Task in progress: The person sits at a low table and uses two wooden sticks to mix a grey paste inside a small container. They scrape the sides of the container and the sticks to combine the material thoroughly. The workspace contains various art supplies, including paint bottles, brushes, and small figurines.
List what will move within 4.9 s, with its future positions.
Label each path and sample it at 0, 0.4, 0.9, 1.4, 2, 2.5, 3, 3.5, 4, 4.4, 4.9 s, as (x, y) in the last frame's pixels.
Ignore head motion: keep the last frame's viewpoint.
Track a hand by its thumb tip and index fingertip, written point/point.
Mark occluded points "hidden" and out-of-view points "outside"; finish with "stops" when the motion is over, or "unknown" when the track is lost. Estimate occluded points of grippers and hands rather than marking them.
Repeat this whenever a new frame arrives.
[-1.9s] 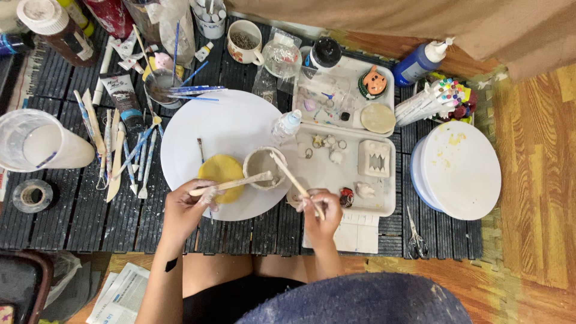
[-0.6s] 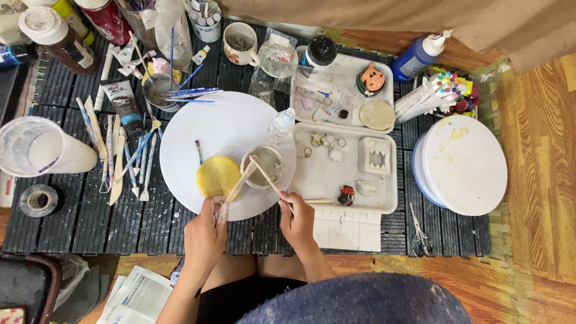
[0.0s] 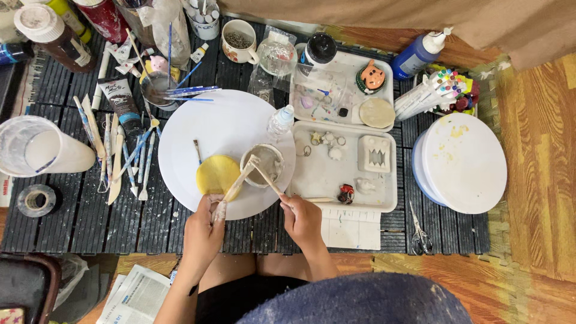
wooden sculpting stick: (237, 184) (237, 186) (241, 186) (242, 183) (245, 182) (247, 183) (246, 183) (242, 181) (239, 183) (241, 183) (206, 150)
wooden sculpting stick: (274, 186) (276, 189) (283, 177) (268, 195) (271, 199) (291, 178) (279, 180) (272, 193) (296, 175) (293, 169) (292, 178)
left hand: (224, 205)/(222, 196) (225, 211)/(221, 198) (225, 213)/(222, 200) (228, 209)/(228, 193) (230, 208)/(232, 192) (234, 213)/(230, 193) (231, 209)/(233, 191) (230, 208)/(232, 190) (228, 204)/(227, 190) (224, 206)/(227, 191) (185, 170)/(191, 153)
right hand: (282, 202)/(283, 197) (287, 204)/(286, 200) (291, 195)/(293, 189) (281, 212)/(281, 208) (282, 213)/(283, 210) (300, 193)/(301, 187) (289, 193)/(293, 193) (284, 208)/(287, 207) (308, 191)/(308, 183) (303, 186)/(303, 179) (293, 181)/(290, 182)

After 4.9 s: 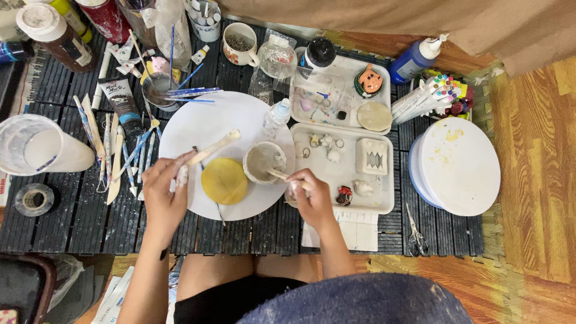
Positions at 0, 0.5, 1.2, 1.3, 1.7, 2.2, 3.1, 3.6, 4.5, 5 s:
wooden sculpting stick: (209, 150) (194, 123) stops
wooden sculpting stick: (292, 179) (286, 157) (289, 172) (295, 168) (291, 177) (288, 180) (298, 176) (306, 180) (315, 171) (317, 170)
small container of grey paste: (265, 163) (265, 163) (266, 167) (264, 172) (262, 176) (263, 176) (263, 175) (263, 175) (262, 179) (259, 182)
round yellow sponge: (224, 180) (224, 180) (224, 180) (224, 180) (224, 180) (224, 180) (175, 155) (183, 146) stops
left hand: (185, 170)/(191, 154) (252, 198)/(232, 143) (274, 188)/(240, 147) (276, 190)/(240, 152) (272, 194)/(241, 158) (266, 203)/(241, 159) (184, 167)/(149, 145) (277, 193)/(232, 153) (274, 198)/(241, 161) (260, 207)/(231, 162)
right hand: (293, 181)/(290, 183) (301, 159)/(293, 155) (307, 162)/(296, 168) (316, 159)/(305, 165) (300, 175)/(295, 174) (296, 181)/(289, 180) (315, 184)/(310, 179) (324, 184)/(318, 183) (339, 165)/(333, 169) (342, 169)/(335, 170)

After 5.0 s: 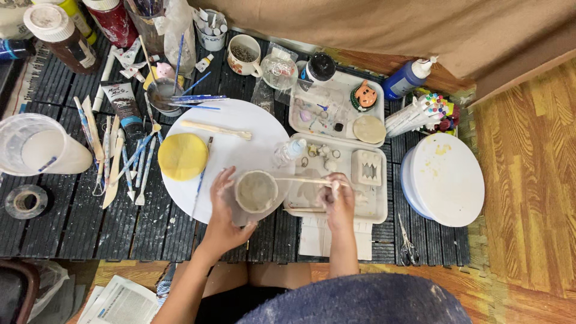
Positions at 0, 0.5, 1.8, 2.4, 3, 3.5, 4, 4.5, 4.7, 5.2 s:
wooden sculpting stick: (311, 181) (289, 177) (290, 189) (289, 196) (300, 191) (300, 178) (291, 189) (285, 191) (281, 197) (281, 200)
small container of grey paste: (256, 193) (250, 195) (244, 185) (242, 183) (247, 187) (245, 191) (241, 191) (241, 191) (238, 192) (239, 187)
left hand: (257, 217)/(230, 172) (257, 216)/(225, 172) (258, 204)/(220, 168) (259, 201)/(216, 169) (263, 207)/(224, 170) (247, 218)/(222, 171) (258, 209)/(213, 169) (258, 223)/(216, 168) (251, 211)/(212, 166) (252, 205)/(208, 166)
right hand: (335, 180)/(328, 181) (315, 177)/(309, 176) (310, 194)/(304, 197) (309, 202)/(303, 204) (321, 195)/(315, 198) (325, 179)/(316, 180) (302, 195)/(303, 197) (298, 203)/(293, 195) (293, 206)/(287, 198) (290, 211)/(287, 202)

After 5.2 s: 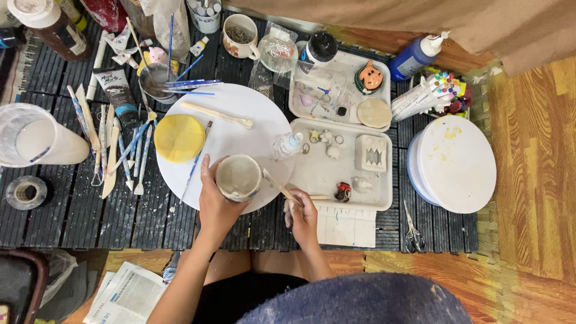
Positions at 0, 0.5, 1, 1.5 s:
wooden sculpting stick: (283, 190) (287, 196) (282, 187) (301, 183)
left hand: (251, 196)/(205, 157) (255, 197)/(215, 161) (261, 201)/(219, 165) (253, 209)/(214, 161)
right hand: (292, 202)/(289, 192) (292, 208)/(288, 201) (305, 202)/(298, 194) (313, 197)/(316, 190)

